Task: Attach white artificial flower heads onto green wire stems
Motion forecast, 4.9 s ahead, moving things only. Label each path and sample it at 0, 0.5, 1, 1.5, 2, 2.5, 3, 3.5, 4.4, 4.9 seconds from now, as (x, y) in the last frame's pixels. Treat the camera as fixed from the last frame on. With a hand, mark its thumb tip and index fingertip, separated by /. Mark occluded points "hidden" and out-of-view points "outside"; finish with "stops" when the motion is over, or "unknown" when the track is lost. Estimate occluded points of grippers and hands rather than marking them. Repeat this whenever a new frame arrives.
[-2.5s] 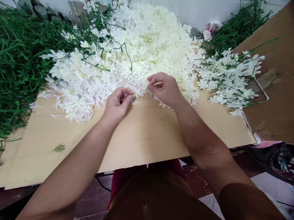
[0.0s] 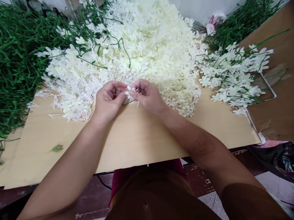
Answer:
green wire stem: (129, 102) (124, 96) (120, 91) (112, 91) (120, 95) (124, 96) (129, 101) (130, 102) stops
white flower head: (130, 92) (127, 110) (134, 90) (137, 84) (132, 87) (132, 88) (133, 90) (131, 95) (130, 98) (129, 97)
white plastic stamen: (135, 90) (131, 106) (139, 88) (142, 83) (138, 85) (138, 86) (138, 87) (136, 92) (134, 96) (134, 94)
left hand: (130, 90)/(125, 88) (125, 99)/(126, 97) (126, 92)/(116, 91) (118, 85)/(118, 81) (119, 93)/(122, 79) (127, 88)/(126, 92) (130, 90)/(127, 98) (133, 95)/(124, 104) stops
right hand: (123, 93)/(133, 91) (125, 115)/(129, 110) (132, 92)/(137, 90) (132, 85)/(139, 85) (132, 87)/(135, 87) (128, 87)/(134, 88) (131, 90)/(135, 90) (126, 99)/(135, 95) (124, 102)/(133, 99) (123, 100)/(133, 97)

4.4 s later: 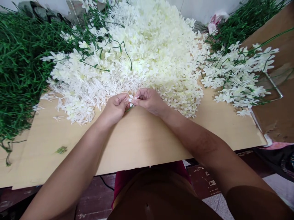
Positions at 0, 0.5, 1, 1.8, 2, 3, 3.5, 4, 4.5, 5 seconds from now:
green wire stem: (131, 106) (131, 105) (131, 104) (133, 106) (135, 106) (141, 121) (140, 119) stops
white flower head: (132, 100) (131, 99) (132, 96) (133, 97) (134, 98) (151, 116) stops
white plastic stamen: (136, 98) (136, 95) (137, 93) (137, 95) (137, 96) (155, 116) stops
left hand: (134, 99)/(126, 107) (135, 98)/(126, 106) (137, 94)/(128, 104) (140, 96)/(129, 105) (141, 96)/(129, 106) (145, 113)/(144, 118) (141, 106)/(136, 115) (140, 106)/(139, 112) (140, 106)/(139, 112) (139, 101)/(140, 101)
right hand: (126, 104)/(135, 101) (125, 102)/(135, 99) (131, 97)/(134, 94) (131, 104)/(138, 98) (129, 104)/(138, 98) (143, 86)/(146, 89) (140, 92)/(136, 87) (139, 92)/(138, 87) (141, 87)/(139, 90) (142, 80)/(144, 75)

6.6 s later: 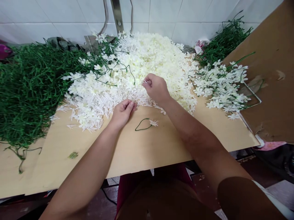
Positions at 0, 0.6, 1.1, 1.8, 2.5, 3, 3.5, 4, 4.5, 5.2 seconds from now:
green wire stem: (143, 125) (143, 125) (143, 125) (143, 125) (143, 125) (143, 125) (143, 125) (147, 126) (137, 118) (132, 121)
white flower head: (153, 123) (153, 123) (153, 123) (153, 123) (153, 123) (153, 123) (153, 123) (153, 123) (144, 117) (137, 119)
white flower head: hidden (135, 99) (137, 103) (134, 101) (135, 101) (137, 102) (136, 103) (145, 103) (142, 103) (139, 103)
white flower head: hidden (140, 106) (144, 111) (144, 111) (144, 111) (144, 111) (144, 111) hidden hidden hidden
white plastic stamen: (156, 123) (156, 123) (156, 123) (156, 123) (156, 123) (156, 123) (156, 123) (156, 123) (147, 117) (140, 119)
white plastic stamen: (146, 82) (141, 98) (145, 98) (143, 98) (140, 101) (139, 101) (140, 101) (149, 100) (147, 100) (143, 102)
left hand: (138, 101)/(135, 108) (141, 103)/(134, 107) (133, 102)/(131, 104) (134, 101)/(132, 100) (140, 102)/(136, 102) (140, 102)/(135, 101) (142, 105)/(134, 100) (148, 122)/(143, 123) (141, 107)/(137, 115) (139, 105)/(136, 113)
right hand: (143, 84)/(143, 85) (139, 100)/(137, 100) (145, 99)/(141, 98) (140, 97)/(143, 99) (138, 99)/(140, 102) (139, 102)/(140, 104) (135, 103)/(136, 98) (142, 105)/(146, 101) (141, 105)/(144, 101) (139, 105)/(140, 104)

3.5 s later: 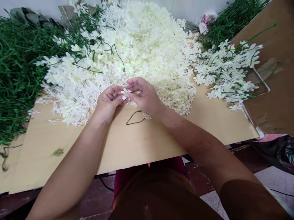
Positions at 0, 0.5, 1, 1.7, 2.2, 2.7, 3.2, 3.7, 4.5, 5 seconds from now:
green wire stem: (135, 118) (140, 119) (127, 111) (120, 114) (122, 115) (124, 115) (126, 113) (127, 108) (122, 114) (119, 116)
white flower head: (147, 116) (147, 116) (134, 109) (125, 113) (128, 113) (132, 113) (134, 112) (133, 103) (129, 110) (127, 115)
white flower head: (126, 94) (136, 94) (132, 94) (127, 94) (127, 97) (127, 99) (129, 98) (129, 95) (127, 97) (128, 99)
white plastic stamen: (149, 117) (149, 117) (138, 110) (129, 113) (131, 113) (135, 113) (138, 111) (136, 105) (132, 111) (130, 116)
white plastic stamen: (130, 92) (140, 89) (137, 90) (132, 92) (131, 95) (132, 95) (133, 95) (133, 92) (131, 95) (131, 96)
left hand: (131, 96)/(123, 90) (141, 115)/(135, 116) (130, 99)/(127, 108) (128, 96)/(126, 106) (128, 95)/(123, 107) (132, 98)/(124, 108) (131, 101)/(124, 107) (128, 94)/(124, 102) (127, 95)/(123, 105) (128, 97)/(121, 108)
right hand: (125, 94)/(126, 88) (132, 96)/(136, 92) (129, 95)/(135, 91) (126, 96)/(130, 95) (121, 103)/(130, 97) (121, 102)/(129, 98) (122, 100)/(130, 98) (122, 97)/(129, 95) (126, 100)/(129, 98) (124, 104)/(129, 100)

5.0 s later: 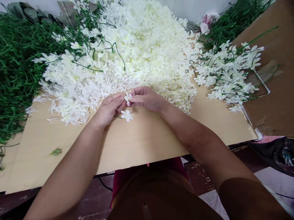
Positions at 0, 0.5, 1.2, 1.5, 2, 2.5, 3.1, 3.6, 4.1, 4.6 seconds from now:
green wire stem: (119, 116) (123, 116) (124, 113) (126, 111) (125, 113) hidden hidden hidden hidden hidden
white flower head: (127, 115) (131, 114) (132, 109) (132, 106) (131, 108) hidden hidden hidden hidden hidden
white flower head: hidden hidden hidden hidden hidden (136, 101) (132, 96) (119, 93) (119, 89) (124, 92)
white plastic stamen: (130, 116) (134, 114) (135, 110) (136, 106) (134, 108) hidden hidden hidden hidden hidden
left hand: (128, 96)/(121, 108) (132, 95)/(122, 107) (130, 95)/(122, 104) (129, 93)/(123, 102) (129, 92)/(125, 104) (132, 92)/(129, 104) (134, 95)/(129, 95) (125, 88)/(118, 91) (121, 88)/(117, 86) (126, 91)/(121, 90)
right hand: (125, 104)/(129, 100) (126, 101)/(131, 101) (125, 100)/(130, 99) (123, 99)/(131, 98) (127, 101)/(131, 99) (171, 85)/(172, 77) (138, 97)/(135, 98) (129, 93)/(129, 93) (132, 93)/(130, 96) (119, 88)/(128, 90)

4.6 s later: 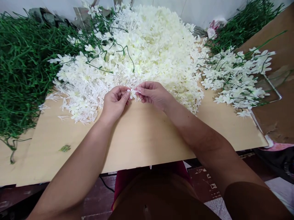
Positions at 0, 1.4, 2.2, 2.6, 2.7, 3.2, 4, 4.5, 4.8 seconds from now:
white plastic stamen: (137, 90) (140, 91) (141, 93) (135, 92) (134, 93) (134, 94) (133, 96) (135, 92) (135, 92)
right hand: (129, 89)/(137, 91) (141, 89)/(139, 92) (140, 95)/(143, 95) (135, 92)/(136, 94) (135, 92)/(135, 95) (134, 92)/(135, 96) (133, 94)/(134, 97) (134, 92)/(141, 90) (130, 93)/(140, 90)

